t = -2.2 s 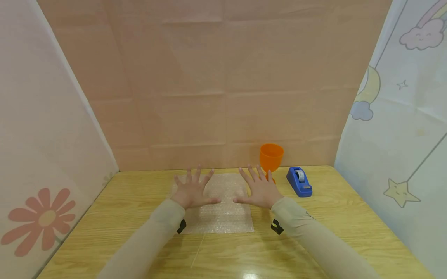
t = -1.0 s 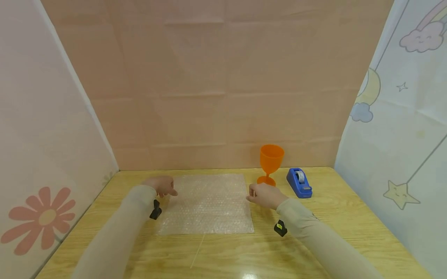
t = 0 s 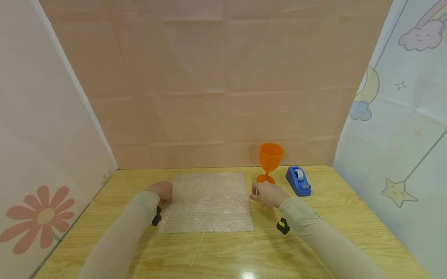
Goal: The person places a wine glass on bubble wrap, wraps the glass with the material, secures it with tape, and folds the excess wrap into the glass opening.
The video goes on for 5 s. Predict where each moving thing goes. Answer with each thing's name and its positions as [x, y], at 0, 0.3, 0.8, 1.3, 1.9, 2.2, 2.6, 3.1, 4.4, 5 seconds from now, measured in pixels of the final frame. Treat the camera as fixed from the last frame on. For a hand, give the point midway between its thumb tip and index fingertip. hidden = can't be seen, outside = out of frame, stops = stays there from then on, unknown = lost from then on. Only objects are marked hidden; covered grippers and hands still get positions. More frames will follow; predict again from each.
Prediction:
right hand: [256, 200] [266, 195] [276, 181] [271, 178] [271, 177] [270, 178] [271, 177] [271, 176] [271, 176] [275, 176]

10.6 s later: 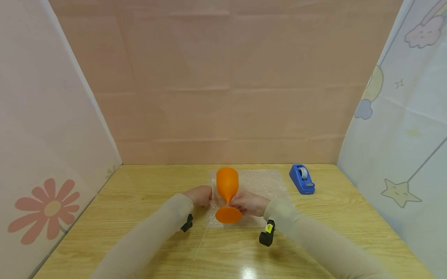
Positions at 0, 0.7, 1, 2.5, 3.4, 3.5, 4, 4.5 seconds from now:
left hand: [210, 206] [211, 207] [211, 207] [212, 186] [226, 188] stops
right hand: [231, 210] [228, 213] [228, 214] [228, 213] [229, 213] [231, 209] [239, 181] [235, 184]

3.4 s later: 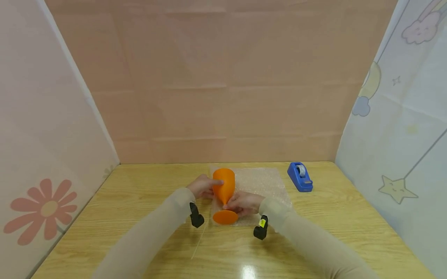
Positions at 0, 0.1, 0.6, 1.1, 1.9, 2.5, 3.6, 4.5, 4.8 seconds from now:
right hand: [227, 211] [230, 207] [237, 179] [234, 182] [238, 183] [234, 177] stops

